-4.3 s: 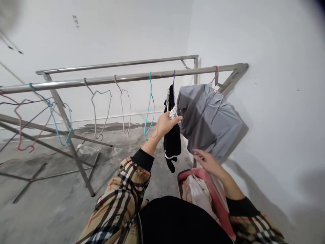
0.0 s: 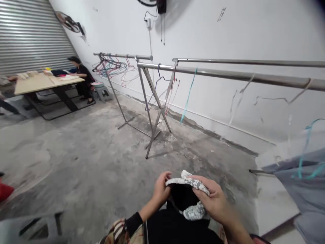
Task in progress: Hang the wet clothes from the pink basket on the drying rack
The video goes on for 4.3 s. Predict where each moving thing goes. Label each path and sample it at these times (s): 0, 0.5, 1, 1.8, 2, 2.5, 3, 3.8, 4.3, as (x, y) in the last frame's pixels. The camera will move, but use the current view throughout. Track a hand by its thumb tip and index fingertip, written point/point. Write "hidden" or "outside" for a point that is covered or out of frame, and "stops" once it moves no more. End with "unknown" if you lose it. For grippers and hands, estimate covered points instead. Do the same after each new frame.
black top with white lace collar: (185, 197) (125, 150) (111, 148) (136, 156) (143, 160) (156, 172) (157, 179) (152, 162) (157, 163)
purple hanger: (157, 90) (157, 90) (157, 94) (229, 117) (253, 125) outside (297, 135) (206, 180) hidden
pink hanger: (172, 94) (172, 94) (172, 94) (229, 101) (260, 111) outside (296, 136) stops
turquoise hanger: (188, 98) (188, 98) (188, 98) (229, 103) (259, 116) outside (290, 137) stops
pale grey hanger: (238, 102) (238, 102) (238, 102) (253, 103) (277, 115) hidden hidden (273, 119) (273, 119)
pale pinkish-white hanger: (277, 125) (277, 125) (277, 125) (277, 125) (289, 123) hidden hidden hidden hidden
turquoise hanger: (310, 149) (310, 149) (310, 149) (310, 149) (310, 149) outside hidden hidden hidden
left hand: (169, 183)/(170, 173) (119, 141)/(121, 141) (115, 140)/(117, 141) (136, 147)/(137, 144) (144, 151)/(145, 146) (157, 159)/(157, 154) (156, 159)/(156, 156) (153, 144)/(152, 141) (154, 151)/(158, 144)
right hand: (194, 185)/(184, 179) (141, 142)/(138, 138) (152, 86)/(152, 86) (224, 102)/(227, 98) (253, 110)/(255, 104) outside (301, 129)/(303, 121) (212, 180)/(204, 180) unknown

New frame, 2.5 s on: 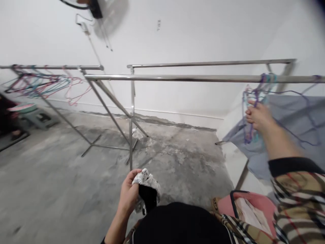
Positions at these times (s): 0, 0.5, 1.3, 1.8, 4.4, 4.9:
black top with white lace collar: (147, 192) (151, 200) (140, 185) (145, 182) (139, 176) (132, 187)
purple hanger: (252, 115) (234, 114) (193, 174) hidden (142, 158) (134, 159)
pink hanger: (255, 105) (235, 121) stops
turquoise hanger: (258, 108) (233, 122) stops
left hand: (145, 179)/(142, 172) (143, 179)/(142, 175) (135, 164)/(132, 161) (138, 170)/(140, 161) (99, 184)/(100, 174) (89, 184)/(89, 182)
right hand: (249, 108)/(247, 103) (234, 111)/(234, 105) (197, 174)/(191, 176) unknown

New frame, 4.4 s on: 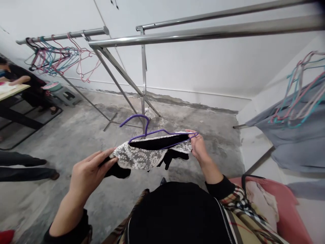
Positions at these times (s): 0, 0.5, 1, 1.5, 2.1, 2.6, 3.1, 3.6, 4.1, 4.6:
black top with white lace collar: (152, 155) (147, 163) (150, 161) (157, 157) (153, 163) (153, 161) (156, 157) (159, 157) (171, 157) (180, 153)
purple hanger: (155, 137) (146, 138) (148, 137) (146, 146) (146, 154) (143, 157) (150, 148) (151, 144) (163, 144) (176, 137)
left hand: (114, 158)/(115, 149) (106, 158)/(105, 156) (106, 163)/(107, 157) (120, 166)/(122, 160) (114, 167)/(117, 163) (111, 169)/(116, 163) (122, 163)/(125, 158) (129, 155)/(130, 151) (140, 145)/(142, 144) (118, 131)/(119, 129)

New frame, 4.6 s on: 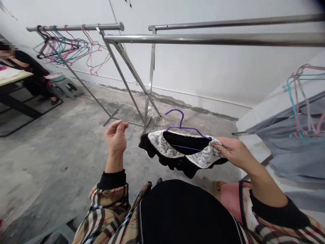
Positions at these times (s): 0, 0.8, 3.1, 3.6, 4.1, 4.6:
black top with white lace collar: (182, 153) (162, 135) (154, 103) stops
purple hanger: (183, 136) (166, 114) hidden hidden hidden (142, 60)
white garment with blue trim: (261, 209) (261, 209) (261, 209) (272, 220) (324, 228) (279, 194)
left hand: (128, 124)/(128, 122) (172, 137)/(171, 128) (199, 173)/(194, 166) (212, 187)/(202, 180) (235, 192)/(226, 185) (250, 185)/(248, 166)
right hand: (212, 144)/(209, 145) (168, 134)/(168, 131) unknown

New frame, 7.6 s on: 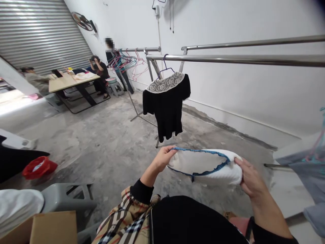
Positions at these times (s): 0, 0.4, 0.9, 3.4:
white garment with blue trim: (206, 166) (185, 174) (182, 172) (161, 179)
left hand: (179, 150)/(180, 152) (181, 157)/(180, 162) (178, 159)/(178, 160) (158, 158)/(161, 157)
right hand: (232, 158)/(227, 156) (228, 173)/(223, 172) outside unknown

